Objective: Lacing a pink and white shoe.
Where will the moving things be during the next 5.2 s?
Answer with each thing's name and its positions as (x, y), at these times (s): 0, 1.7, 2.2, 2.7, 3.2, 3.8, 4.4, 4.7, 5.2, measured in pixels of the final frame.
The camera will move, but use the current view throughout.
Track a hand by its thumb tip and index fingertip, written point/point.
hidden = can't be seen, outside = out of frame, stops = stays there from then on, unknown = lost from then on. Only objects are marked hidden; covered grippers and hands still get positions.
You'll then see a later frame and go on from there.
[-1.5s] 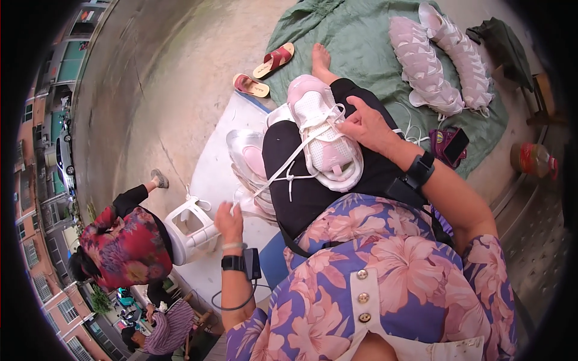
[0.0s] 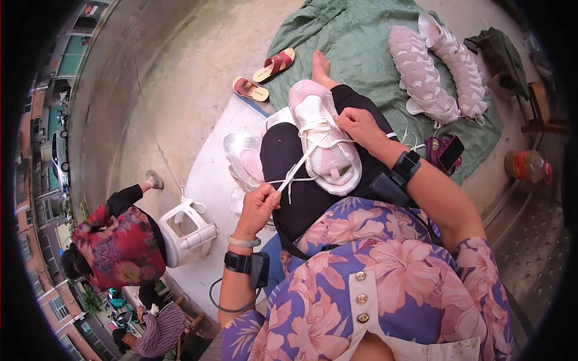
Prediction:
left hand: (277, 192)/(275, 200) (210, 204)/(214, 209) (299, 136)/(307, 144) (286, 139)/(293, 145) (301, 150)/(300, 151) (301, 144)/(301, 143) (302, 141)/(300, 137) (302, 140)/(301, 135) (304, 139)/(302, 132)
right hand: (334, 122)/(343, 127) (446, 121)/(445, 125) (341, 119)/(342, 127) (348, 124)/(346, 124) (349, 129)/(350, 127) (341, 133)/(346, 127) (331, 150)/(331, 147) (323, 147)/(323, 144) (323, 147)/(321, 143)

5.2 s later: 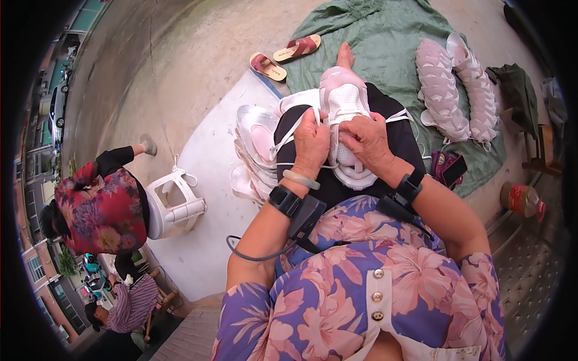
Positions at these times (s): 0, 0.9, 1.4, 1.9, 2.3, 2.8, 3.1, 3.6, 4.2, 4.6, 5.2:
white shoelace: (342, 118) (337, 120) (334, 117) (347, 125) (347, 127) (349, 125) (350, 124) (349, 125) (363, 125) (364, 124) (359, 120)
left hand: (324, 125)/(324, 118) (330, 136)/(321, 126) (328, 133)/(328, 121) (331, 143)/(329, 128) (317, 128)/(313, 122) (325, 123)/(325, 117) (328, 115)/(329, 117) (332, 133)/(330, 123) (353, 125)/(352, 121) (357, 119)/(356, 115) (304, 107)/(307, 114)
right hand: (344, 137)/(343, 132) (338, 132)/(339, 133) (334, 132)/(335, 130) (456, 173)/(458, 173) (421, 156)/(423, 147) (386, 153)/(383, 137) (382, 147)/(381, 137) (432, 142)/(433, 140) (358, 152)/(369, 122) (373, 130)/(374, 141) (407, 140)/(402, 143)

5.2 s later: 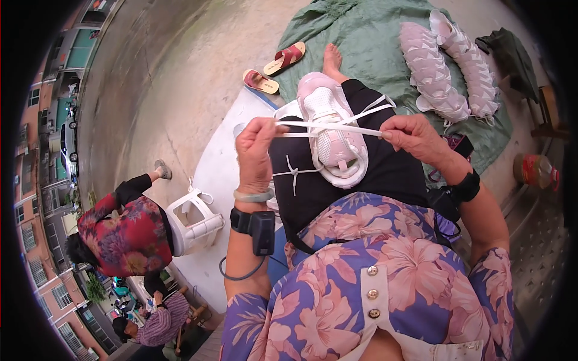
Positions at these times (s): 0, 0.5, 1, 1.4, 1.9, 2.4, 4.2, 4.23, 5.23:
left hand: (277, 124)/(283, 129) (343, 148)/(344, 142) (331, 157)/(334, 153) (337, 160)/(341, 163) (323, 149)/(323, 152) (321, 147)/(319, 142) (326, 142)/(324, 138) (326, 142)/(325, 138) (316, 148)/(309, 145)
right hand: (385, 134)/(382, 138) (335, 159)/(336, 164) (344, 165)/(346, 170) (344, 154)/(348, 156) (334, 143)/(333, 129) (343, 147)/(340, 126) (346, 137)/(341, 130) (346, 137)/(341, 129) (427, 117)/(427, 115)

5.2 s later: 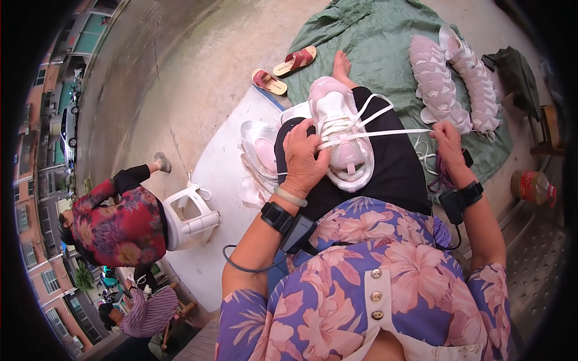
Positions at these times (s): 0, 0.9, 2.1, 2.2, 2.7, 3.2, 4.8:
white shoelace: (343, 132) (346, 134) (355, 127) (354, 128) (334, 135) (336, 134) (338, 133)
left hand: (325, 150)/(319, 146) (329, 143)/(329, 133) (352, 136)/(351, 133) (344, 139)/(344, 136) (231, 202)/(229, 201) (319, 152)/(316, 149) (318, 148)/(324, 150)
right hand: (432, 129)/(433, 127) (448, 153)/(444, 146) (363, 141)/(354, 125) (363, 142)/(353, 126) (360, 144)/(357, 126) (355, 144)/(362, 128) (397, 68)/(378, 72)

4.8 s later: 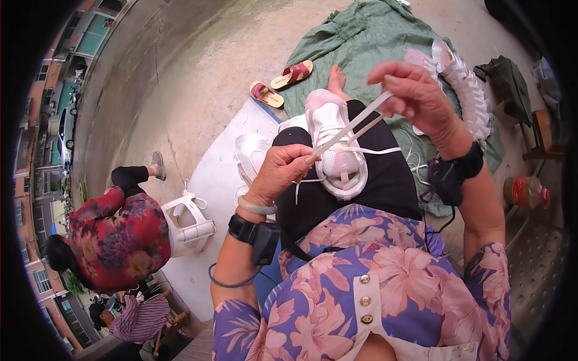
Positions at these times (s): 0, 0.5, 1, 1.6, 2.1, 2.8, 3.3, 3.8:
pink and white shoe: (335, 144) (333, 141) (343, 135) (337, 136) stops
white shoelace: (332, 142) (338, 138) (352, 128) (343, 129) (349, 137) (340, 139) stops
left hand: (313, 156)/(319, 159) (326, 146)/(327, 146) (331, 155)/(326, 152) (346, 163)/(339, 148) (352, 169)/(349, 166) (334, 176)/(332, 174) stops

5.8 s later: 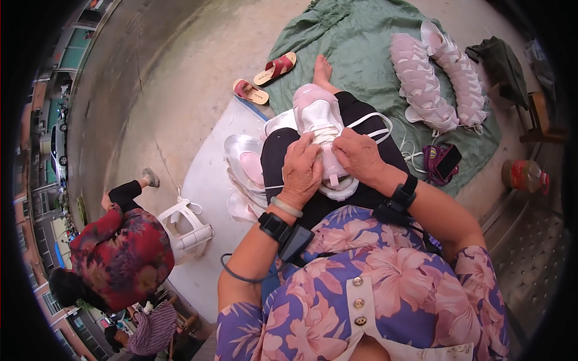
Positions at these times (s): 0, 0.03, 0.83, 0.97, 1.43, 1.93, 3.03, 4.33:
left hand: (318, 159)/(318, 149) (318, 158)/(318, 149) (303, 150)/(299, 147) (250, 153)/(248, 152) (295, 158)/(293, 140) (227, 173)/(227, 173) (200, 186)/(207, 200) (300, 152)/(304, 153)
right hand: (338, 152)/(340, 150) (337, 152)/(339, 150) (358, 149)/(350, 136) (366, 134)/(360, 126) (359, 118)/(354, 119) (338, 145)/(342, 135) (458, 113)/(458, 122) (355, 138)/(353, 135)

